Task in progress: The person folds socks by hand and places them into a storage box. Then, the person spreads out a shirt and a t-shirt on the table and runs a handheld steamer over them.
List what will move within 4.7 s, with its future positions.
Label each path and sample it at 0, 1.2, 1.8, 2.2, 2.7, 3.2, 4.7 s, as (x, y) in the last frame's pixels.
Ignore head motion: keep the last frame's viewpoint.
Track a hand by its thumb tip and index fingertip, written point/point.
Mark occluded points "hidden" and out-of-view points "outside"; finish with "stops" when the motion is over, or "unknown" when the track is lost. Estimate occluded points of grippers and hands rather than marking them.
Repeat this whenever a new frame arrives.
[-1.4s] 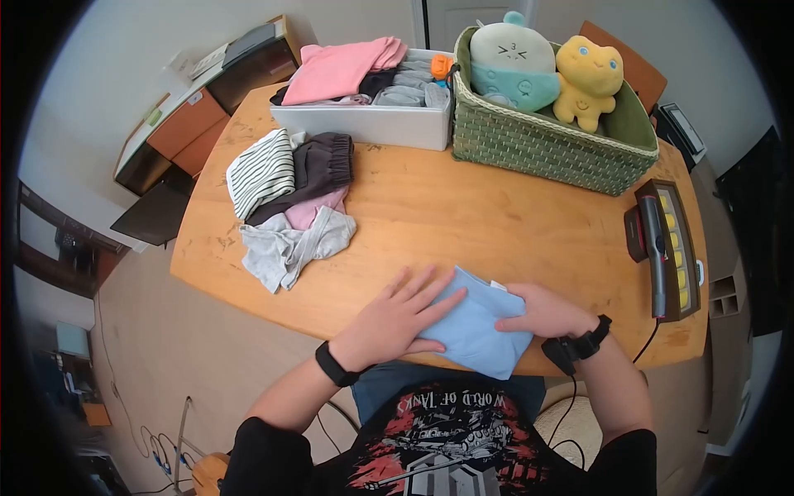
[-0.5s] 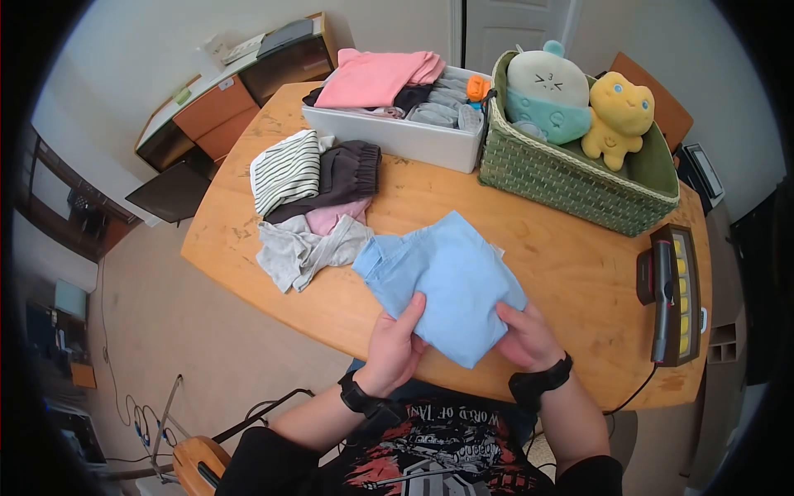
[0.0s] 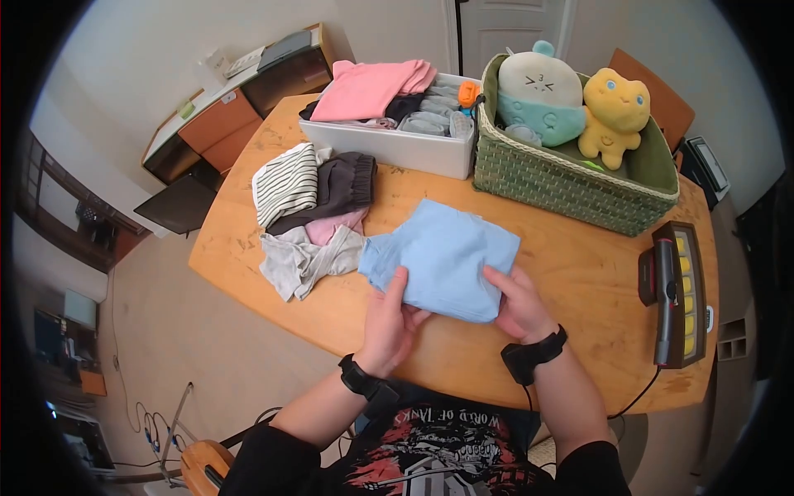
folded light blue shirt: (447, 260) (374, 77) (378, 77) (373, 78) (365, 85) stops
black-and-white striped t-shirt: (285, 182) (285, 182) (285, 182) (291, 177) (299, 170) (281, 162) (506, 357)
left hand: (405, 272)/(413, 259) (357, 84)/(353, 86) (345, 64)/(314, 56) (372, 107)/(384, 87) (311, 198)/(294, 162) (259, 154)/(264, 149) (537, 295)/(531, 297)
right hand: (492, 266)/(476, 251) (479, 275)/(461, 276) (478, 277)/(460, 276) (477, 277)/(460, 278) (475, 276)/(460, 277) (477, 275)/(462, 278) (488, 359)/(527, 318)

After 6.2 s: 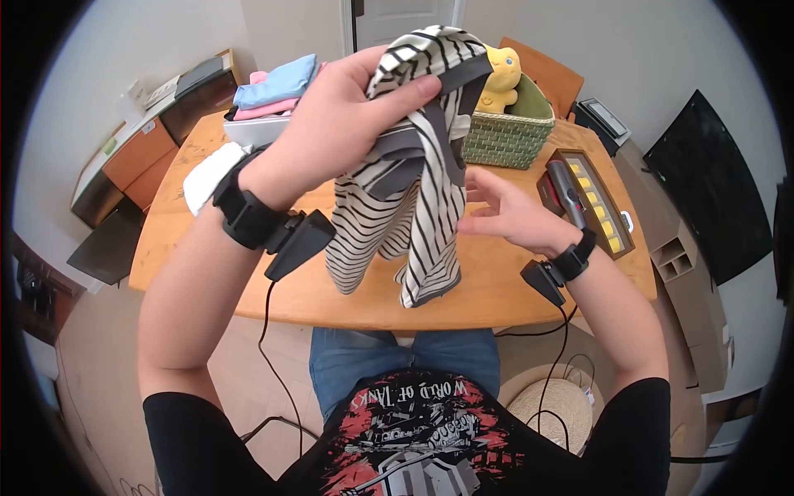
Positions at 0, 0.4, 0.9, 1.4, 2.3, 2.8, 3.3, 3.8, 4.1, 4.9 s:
black-and-white striped t-shirt: (403, 186) (387, 186) (423, 174) (448, 334) (443, 251) (437, 245) (418, 246) stops
gray and pink handheld steamer: (562, 192) (562, 192) (562, 192) (562, 192) (562, 192) (562, 192) (562, 192) (562, 192) (559, 190) (457, 263)
left hand: (437, 87)/(439, 78) (346, 128)/(352, 98) (291, 103)/(294, 107) (166, 300)/(171, 303) (372, 213)/(371, 187) (366, 223)/(371, 184) (354, 216)/(362, 188) (342, 205)/(347, 188) (343, 214)/(352, 192) (344, 214)/(352, 194)
right hand: (455, 233)/(451, 175) (462, 198)/(452, 178) (545, 99)/(547, 97) (711, 277)/(701, 271) (473, 223)/(470, 195) (484, 232)/(487, 194) (460, 277)/(458, 233) (513, 236)/(512, 194) (564, 222)/(572, 187) (472, 299)/(473, 251)

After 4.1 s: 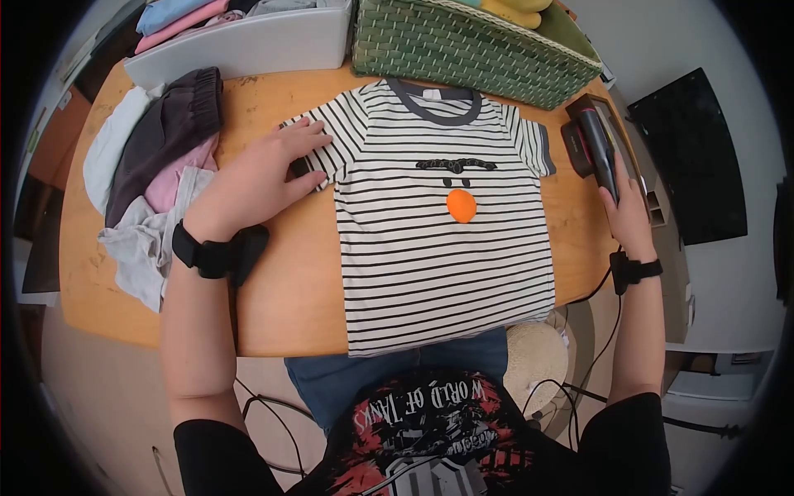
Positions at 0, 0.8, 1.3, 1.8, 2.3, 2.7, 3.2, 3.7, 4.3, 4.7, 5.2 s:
gray and pink handheld steamer: (593, 146) (492, 246) (428, 217) (438, 294) (401, 240) (426, 330) (415, 220) (400, 158) (356, 111) (345, 139) (365, 110)
left hand: (312, 176)/(325, 138) (312, 175)/(324, 140) (312, 174)/(323, 142) (311, 171)/(321, 141) (317, 173)/(326, 141) (317, 172)/(327, 141) (314, 172)/(325, 140) (308, 176)/(304, 131) (309, 176)/(296, 124) (309, 178)/(294, 123) unknown
right hand: (604, 191)/(620, 153) (531, 314)/(540, 249) (471, 286)/(461, 217) (486, 345)/(472, 293) (455, 305)/(436, 243) (492, 364)/(460, 331) (460, 297)/(452, 223) (444, 233)/(437, 152) (388, 162)/(383, 91) (392, 199)/(379, 122) (402, 167)/(394, 96)

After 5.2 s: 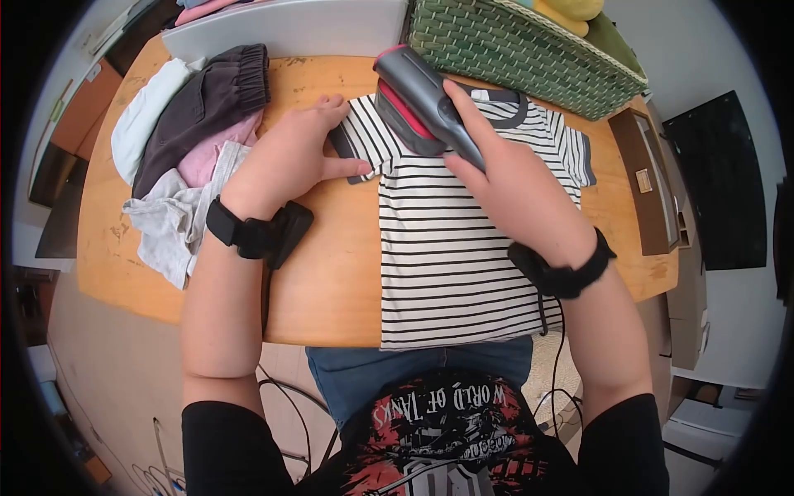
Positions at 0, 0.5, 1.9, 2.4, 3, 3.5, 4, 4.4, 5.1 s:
gray and pink handheld steamer: (422, 102) (442, 116) (472, 115) (524, 119) (551, 128) (549, 150) (549, 150) (565, 145) (572, 131)
right hand: (458, 163)/(455, 90) (484, 190)/(483, 113) (509, 194)/(520, 115) (547, 185)/(561, 120) (573, 188)/(591, 132) (594, 181)/(604, 139) (572, 164)/(575, 130) (581, 201)/(596, 141) (584, 195)/(600, 142)

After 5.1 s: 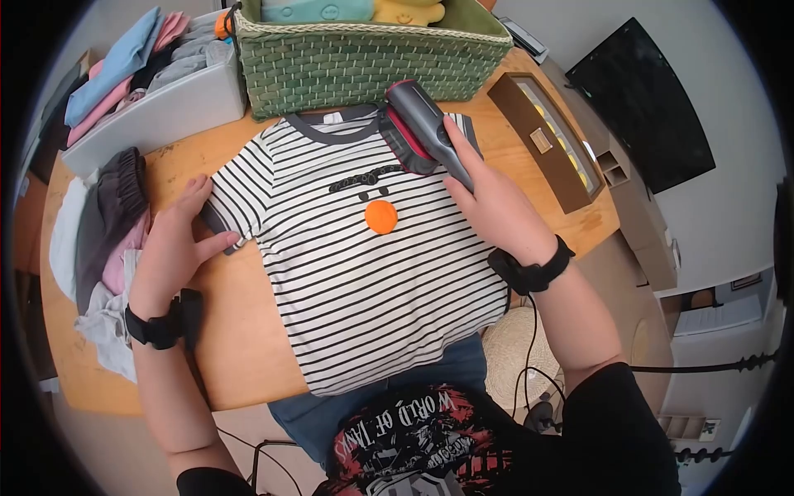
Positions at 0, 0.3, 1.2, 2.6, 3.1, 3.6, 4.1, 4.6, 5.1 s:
gray and pink handheld steamer: (419, 126) (438, 134) (457, 198) (454, 288) (388, 271) (396, 346) (354, 355) (469, 267) (452, 208)
right hand: (454, 187)/(456, 125) (468, 192)/(473, 130) (492, 261)/(499, 200) (505, 328)/(492, 281) (460, 311)/(432, 262) (477, 358)/(435, 340) (451, 355)/(389, 347) (510, 316)/(506, 265) (496, 270)/(495, 206)

